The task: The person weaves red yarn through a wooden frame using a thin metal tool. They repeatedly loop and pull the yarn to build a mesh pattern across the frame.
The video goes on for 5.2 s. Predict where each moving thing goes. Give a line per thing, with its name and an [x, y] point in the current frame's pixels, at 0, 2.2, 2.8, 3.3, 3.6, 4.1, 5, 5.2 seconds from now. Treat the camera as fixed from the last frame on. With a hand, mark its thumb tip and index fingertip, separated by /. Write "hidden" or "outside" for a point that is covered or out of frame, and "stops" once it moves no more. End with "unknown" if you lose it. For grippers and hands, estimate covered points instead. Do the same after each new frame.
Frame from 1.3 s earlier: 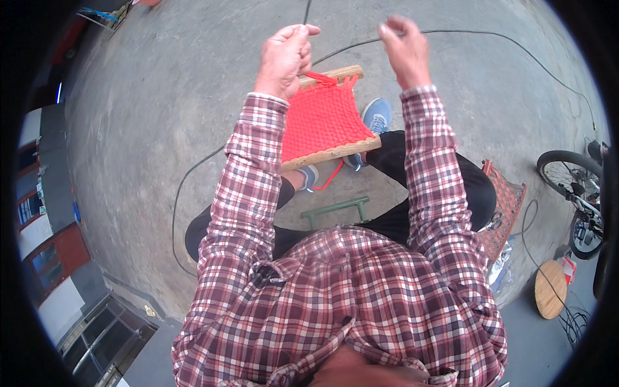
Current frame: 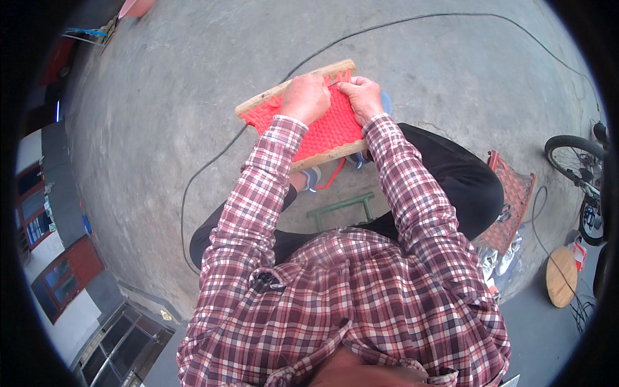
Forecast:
wooden stool with red woven seat: [306, 118] [308, 128] [302, 128] [308, 129] [306, 130] stops
thin metal weaving needle: [333, 84] hidden hidden [393, 80] hidden hidden hidden [352, 70]
loose strand of red yarn: hidden [342, 88] [337, 90] [364, 82] [359, 81] [362, 85] [374, 102] [356, 114]
left hand: [324, 87]/[319, 89] [320, 93]/[321, 91] [331, 90]/[328, 87] [311, 95]/[302, 90] [312, 116]/[306, 114] [293, 146]/[290, 145] [248, 131]/[253, 127] [251, 131]/[257, 127]
right hand: [338, 84]/[339, 84] [345, 91]/[350, 91] [350, 86]/[345, 85] [404, 80]/[399, 80] [375, 74]/[364, 74] [385, 70]/[381, 69] [400, 63]/[390, 64] [355, 81]/[348, 82]

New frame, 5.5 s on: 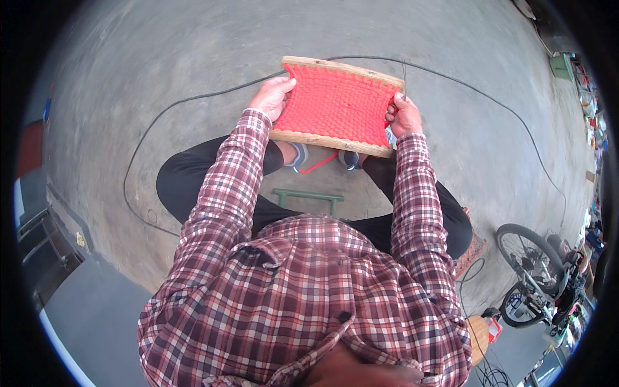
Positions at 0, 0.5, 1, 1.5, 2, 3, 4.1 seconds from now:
wooden stool with red woven seat: [338, 105] [344, 107] [349, 108] [348, 111] [350, 109] [359, 108] [356, 110]
thin metal weaving needle: [404, 80] [416, 90] [417, 89] [427, 92] [402, 73] [342, 38] [351, 37]
loose strand of red yarn: [391, 112] [399, 123] [402, 120] [407, 121] [401, 107] [416, 85] [421, 88]
left hand: [296, 79]/[300, 80] [300, 81]/[304, 79] [310, 72]/[310, 73] [305, 75]/[304, 78] [326, 87]/[319, 68] [351, 94]/[336, 71] [327, 87]/[314, 74]
right hand: [398, 92]/[394, 98] [411, 98]/[409, 102] [410, 93]/[406, 102] [421, 102]/[420, 108] [410, 89]/[408, 88] [352, 53]/[364, 65] [359, 52]/[371, 66]

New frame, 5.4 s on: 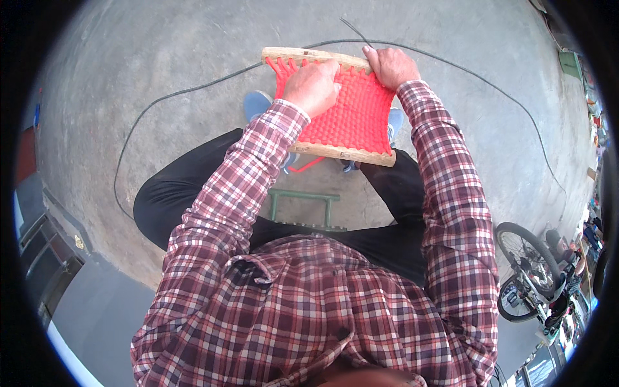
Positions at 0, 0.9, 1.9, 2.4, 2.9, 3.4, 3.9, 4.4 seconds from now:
wooden stool with red woven seat: [335, 104] [322, 105] [317, 104] [332, 107] [334, 106] [329, 109] stops
thin metal weaving needle: [358, 34] [349, 33] [345, 31] [354, 36] stops
left hand: [337, 86]/[332, 75] [350, 93]/[344, 85] [367, 98]/[365, 89] [327, 92]/[319, 77] [312, 86]/[300, 74] [337, 88]/[334, 68] [376, 100]/[379, 95] [384, 100]/[383, 95]
right hand: [366, 53]/[375, 61] [355, 50]/[368, 63] [354, 48]/[368, 62] [363, 51]/[373, 70] [365, 49]/[377, 69] [361, 49]/[371, 64] [366, 58]/[370, 61] [364, 54]/[368, 60]

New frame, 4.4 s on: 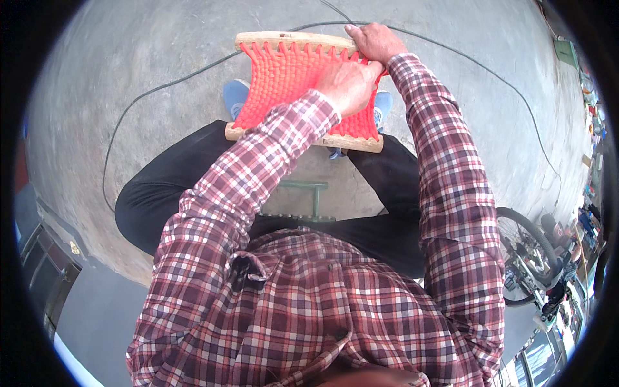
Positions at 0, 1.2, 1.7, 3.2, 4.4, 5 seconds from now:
thin metal weaving needle: [339, 13] [402, 59] [394, 60] [344, 46] [342, 13] [344, 9]
loose strand of red yarn: hidden [382, 94] [379, 109] hidden hidden hidden
left hand: [371, 81]/[371, 76] [272, 57]/[277, 58] [264, 55]/[263, 57] [314, 77]/[308, 48] [341, 77]/[329, 54] [357, 78]/[350, 61]
right hand: [349, 32]/[354, 38] [386, 69]/[379, 68] [383, 75]/[379, 74] [362, 63]/[362, 58] [349, 28]/[357, 38] [352, 23]/[360, 32]

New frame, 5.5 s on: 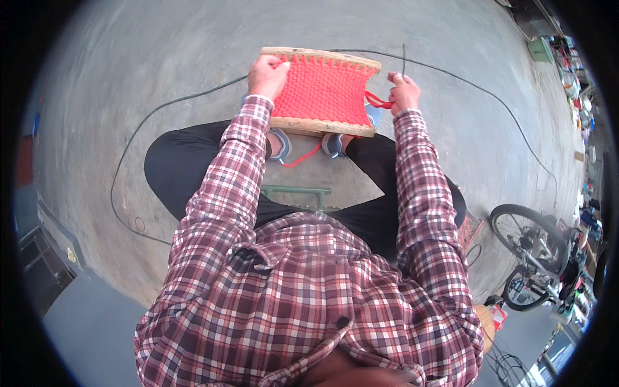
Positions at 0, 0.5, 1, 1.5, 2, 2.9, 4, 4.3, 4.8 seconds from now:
wooden stool with red woven seat: [320, 92] [327, 103] [319, 106] stops
thin metal weaving needle: [403, 62] [379, 79] [411, 79] [384, 107] [378, 101] [381, 99] [381, 97] stops
loose strand of red yarn: [378, 102] [373, 120] [390, 124] [379, 140] [375, 133] [385, 131] [379, 134] [391, 126] [392, 127]
left hand: [289, 60]/[279, 59] [292, 73]/[289, 78] [274, 83]/[270, 83] [291, 102]/[287, 100] [295, 111]/[291, 109] [304, 112]/[299, 109] [328, 114]/[325, 107] [359, 109]/[361, 92] [363, 108]/[365, 97]
right hand: [397, 68]/[390, 71] [370, 88]/[371, 93] [411, 92]/[403, 91] [389, 117]/[385, 114] [389, 112]/[385, 111] [394, 105]/[392, 108] [384, 106]/[379, 109] [390, 114]/[387, 106] [397, 102]/[395, 106]

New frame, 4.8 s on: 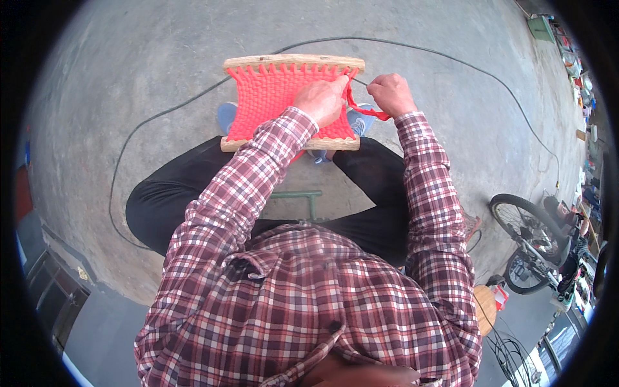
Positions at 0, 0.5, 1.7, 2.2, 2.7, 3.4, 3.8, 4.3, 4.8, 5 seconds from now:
loose strand of red yarn: [370, 112] [363, 105] [367, 93] [362, 102] [359, 86] [360, 90] [358, 91] [356, 101] [361, 102] [360, 106]
left hand: [339, 97]/[340, 86] [330, 93]/[328, 76] [332, 97]/[335, 77] [329, 99]/[333, 78] [331, 94]/[329, 78] [330, 76]/[327, 77] stops
right hand: [372, 87]/[371, 91] [363, 86]/[359, 89] [369, 78]/[368, 75] [361, 82]/[359, 83] [363, 73]/[363, 75] [366, 75]/[367, 79] [365, 76]/[367, 80] [363, 85]/[365, 85] [361, 88]/[362, 92] [361, 88]/[359, 89]

